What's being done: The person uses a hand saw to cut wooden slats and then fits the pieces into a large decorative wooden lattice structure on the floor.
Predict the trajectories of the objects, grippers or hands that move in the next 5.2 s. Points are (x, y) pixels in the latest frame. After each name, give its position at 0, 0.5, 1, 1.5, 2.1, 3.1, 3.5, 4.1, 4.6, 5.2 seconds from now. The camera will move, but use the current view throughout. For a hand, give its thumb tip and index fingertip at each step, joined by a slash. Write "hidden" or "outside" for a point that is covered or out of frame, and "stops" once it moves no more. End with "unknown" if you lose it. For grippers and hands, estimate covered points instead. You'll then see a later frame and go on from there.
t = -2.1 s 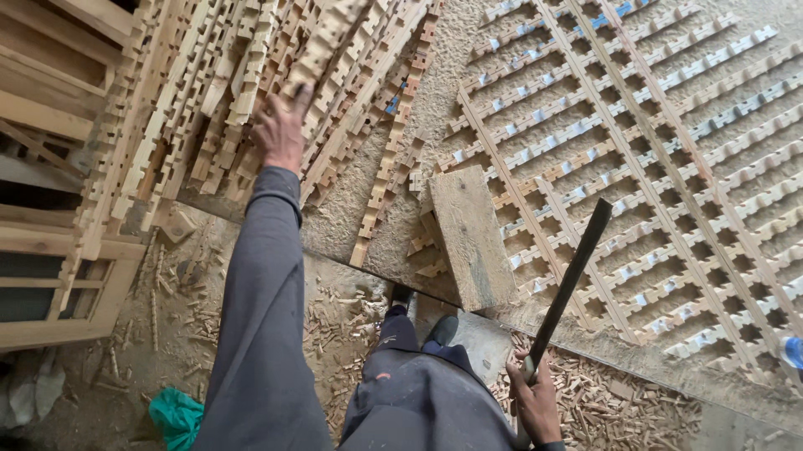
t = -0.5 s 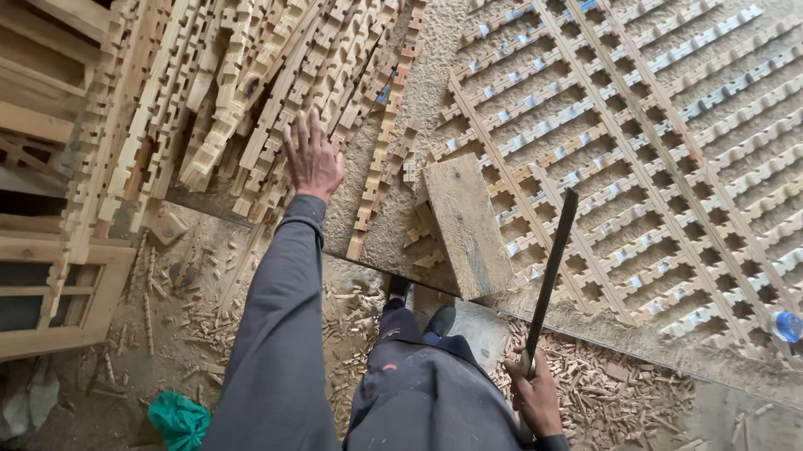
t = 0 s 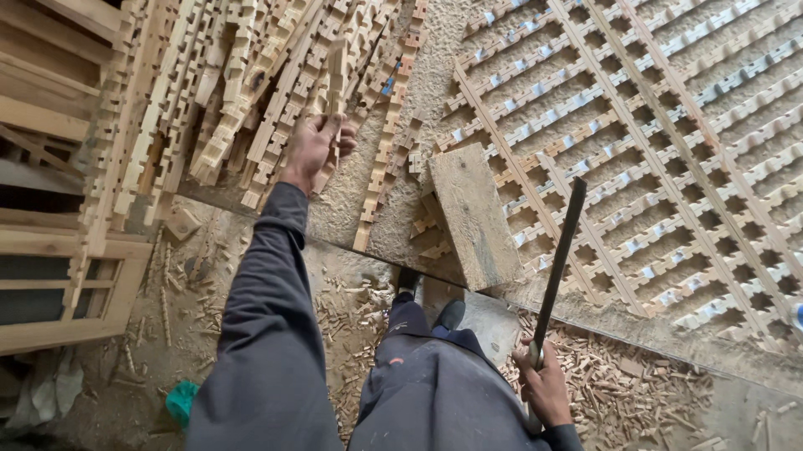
hand saw with white handle: (552, 286) (550, 283) (541, 285) (535, 280) (551, 292) (652, 258) (648, 274) (500, 262) (494, 215) (490, 223)
short notched wooden slat: (334, 106) (400, 166) (401, 189) stops
medium notched wooden slat: hidden hidden hidden (353, 95) (314, 91) (469, 218) (452, 202) (437, 172) (440, 167) (431, 167)
left hand: (337, 114)/(344, 117) (393, 199)/(386, 187) (363, 183)/(355, 175) (341, 164)/(332, 155) (319, 160)/(311, 143) (363, 245)/(384, 234) (426, 119)/(425, 121) (474, 217)/(472, 186) (471, 212)/(474, 182) (462, 212)/(464, 182)
right hand: (515, 353)/(520, 348) (513, 351)/(518, 349) (512, 352)/(517, 350) (509, 349)/(513, 343) (516, 351)/(524, 346) (610, 358)/(630, 357) (620, 375)/(634, 368) (500, 345)/(506, 319) (491, 291)/(492, 271) (498, 299)/(500, 279)

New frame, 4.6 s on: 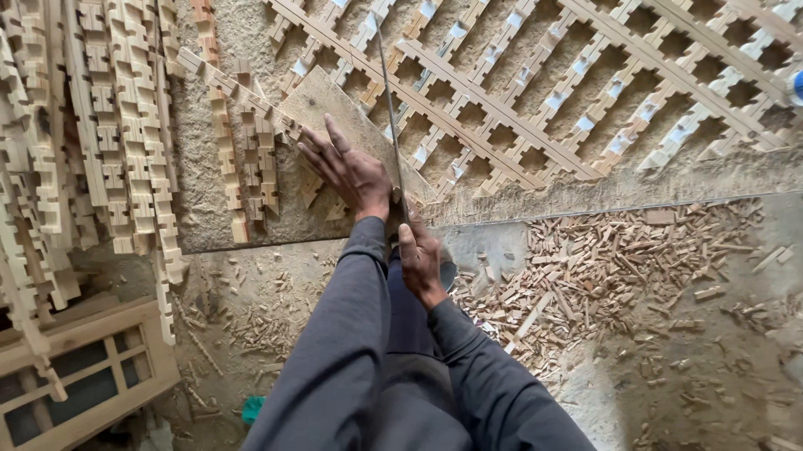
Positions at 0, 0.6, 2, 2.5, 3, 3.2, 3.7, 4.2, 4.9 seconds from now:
hand saw with white handle: (394, 138) (392, 150) (404, 157) (458, 200) (321, 145) (318, 136) stops
medium notched wooden slat: (276, 119) (278, 122) (273, 123) (271, 125) (142, 117) (188, 79) outside outside outside
left hand: (348, 151)/(326, 117) (348, 153)/(325, 120) (350, 151)/(327, 120) (336, 153)/(309, 121) (233, 182)/(194, 149) (240, 161)/(183, 127) (232, 127)/(174, 126) (241, 62)/(201, 58) outside
right hand: (406, 229)/(403, 205) (414, 235)/(412, 211) (413, 245)/(414, 220) (453, 303)/(458, 272) (309, 211)/(311, 237) (325, 225)/(317, 213) (393, 27)/(394, 14) (393, 42)/(399, 37) (396, 47)/(398, 33)

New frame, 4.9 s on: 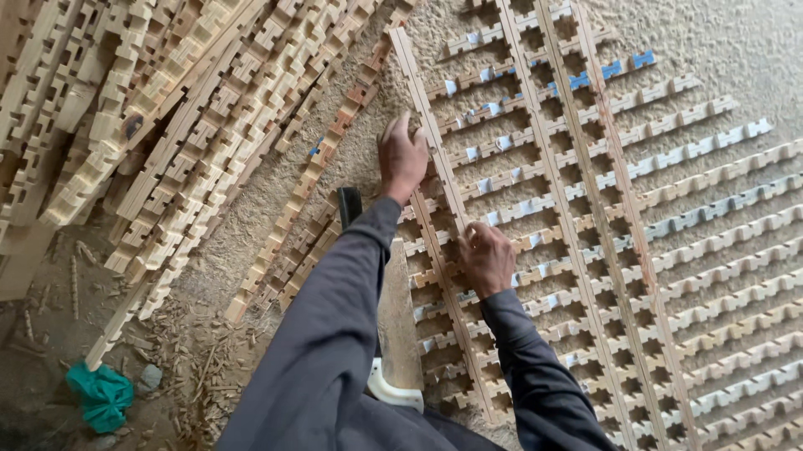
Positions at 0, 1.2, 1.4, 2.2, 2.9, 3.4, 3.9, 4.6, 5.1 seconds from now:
hand saw with white handle: (364, 294) (388, 305) (447, 310) (381, 314) (370, 378) (422, 435) (445, 374) (359, 290) (359, 279)
medium notched wooden slat: (429, 128) (308, 285) (367, 356) (387, 363) (390, 348) (388, 375) (337, 374) (258, 421) outside
left hand: (423, 131)/(411, 112) (285, 322)/(285, 315) (346, 366)/(338, 358) (351, 381)/(351, 372) (357, 362)/(360, 360) (371, 376)/(363, 374) (334, 379)/(355, 363) (220, 396)/(229, 371) outside
right hand: (459, 240)/(467, 232) (394, 401)/(410, 371) (409, 430)/(427, 417) (361, 413)/(362, 386) outside/(365, 446) outside outside (353, 415)/(348, 401) (406, 444)/(395, 426)

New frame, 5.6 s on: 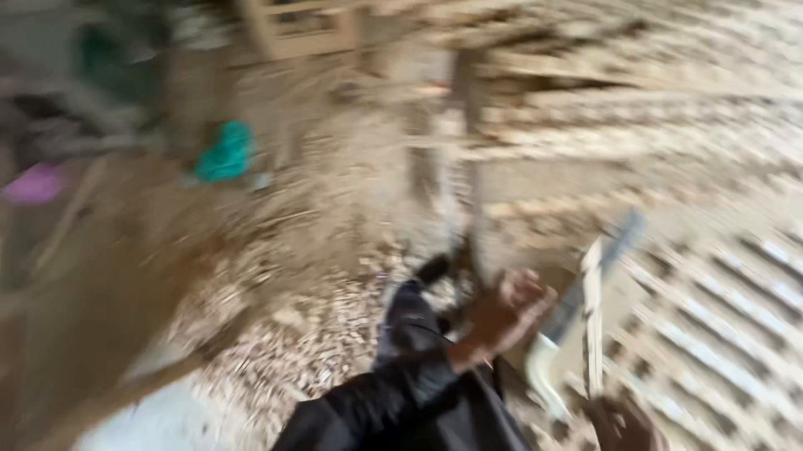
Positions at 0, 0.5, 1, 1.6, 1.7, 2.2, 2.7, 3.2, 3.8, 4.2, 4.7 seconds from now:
hand saw with white handle: (577, 301) (577, 301) (577, 301) (577, 301) (577, 301) (564, 293) (551, 291) (517, 243) (513, 260) (528, 265) (523, 264)
flat rectangular wooden block: (600, 319) (600, 319) (600, 319) (600, 319) (600, 319) (589, 331) (610, 337) (777, 315) (747, 308) (738, 303) (744, 311)
medium notched wooden slat: (623, 338) (757, 320) (701, 292) (686, 289) (689, 288) stops
left hand: (551, 297)/(543, 299) (610, 293)/(602, 281) (709, 311)/(703, 299) (665, 311)/(690, 318) (664, 315)/(684, 319) (571, 331)/(552, 282) (552, 323)/(534, 292) (529, 281)/(518, 268) (527, 282)/(523, 286) (539, 289)/(533, 289) (536, 288)/(530, 289)

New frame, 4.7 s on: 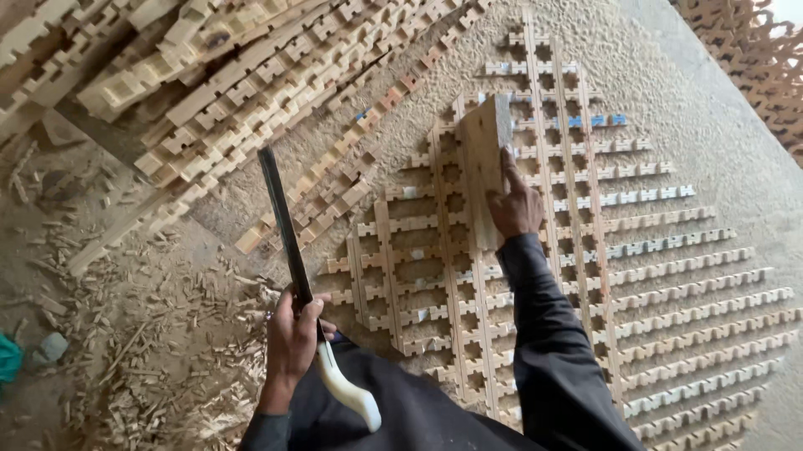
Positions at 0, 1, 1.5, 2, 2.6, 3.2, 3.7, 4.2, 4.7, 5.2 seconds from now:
hand saw with white handle: (299, 278) (295, 290) (293, 307) (282, 312) (245, 294) (395, 263) (517, 385) (487, 450) outside outside
flat rectangular wooden block: (487, 169) (498, 156) (501, 211) (487, 247) (471, 294) stops
pale notched wooden slat: hidden hidden hidden hidden hidden hidden (386, 38) (402, 92) (438, 306) (423, 276)
left hand: (317, 298)/(321, 294) (314, 310)/(322, 305) (311, 322)/(308, 309) (304, 326)/(303, 314) (271, 312)/(277, 300) (388, 312)/(407, 279) (350, 95)/(348, 82) (348, 140)/(351, 133) (422, 376)/(429, 355) (423, 330)/(440, 329)
right hand: (498, 191)/(511, 145) (504, 185)/(517, 140) (496, 243)/(512, 203) (482, 275)/(501, 244) (465, 320)/(509, 273) (359, 364)/(365, 342) (406, 415)/(412, 417) outside outside outside

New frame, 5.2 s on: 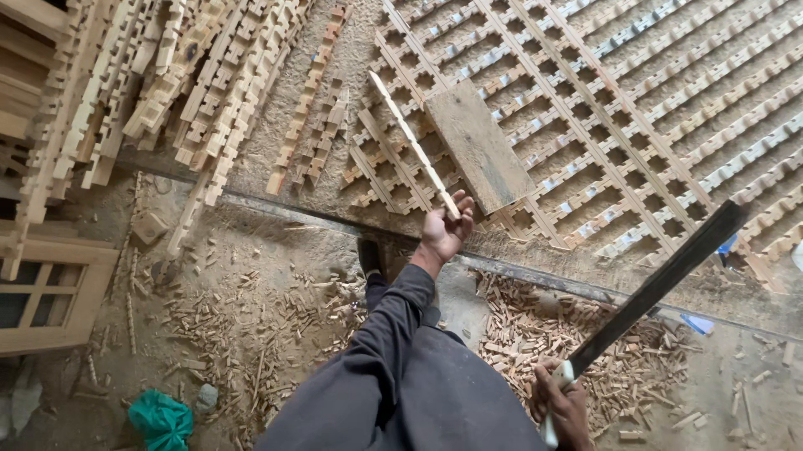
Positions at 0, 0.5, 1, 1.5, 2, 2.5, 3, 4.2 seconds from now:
hand saw with white handle: (627, 316) (623, 315) (619, 312) (604, 263) (543, 143) (396, 129) (346, 147) (346, 147)
flat rectangular wooden block: (479, 148) (479, 148) (479, 148) (479, 148) (479, 148) (479, 148) (470, 137) (419, 129)
pale notched wooden slat: (414, 144) (404, 141) (420, 141) (417, 142) (411, 139) (405, 129) stops
left hand: (449, 204)/(461, 194) (437, 200)/(443, 203) (453, 200)/(449, 203) (438, 189)/(456, 184) (438, 190)/(439, 190) (374, 175)/(384, 158) (438, 178)/(414, 140) (411, 182)/(396, 155)
right hand: (537, 370)/(537, 371) (537, 371)/(536, 374) (534, 371)/(533, 375) (542, 323)/(539, 329) (515, 213)/(524, 218) (413, 182)/(430, 172) (461, 160)/(490, 134) (430, 149)/(424, 100)

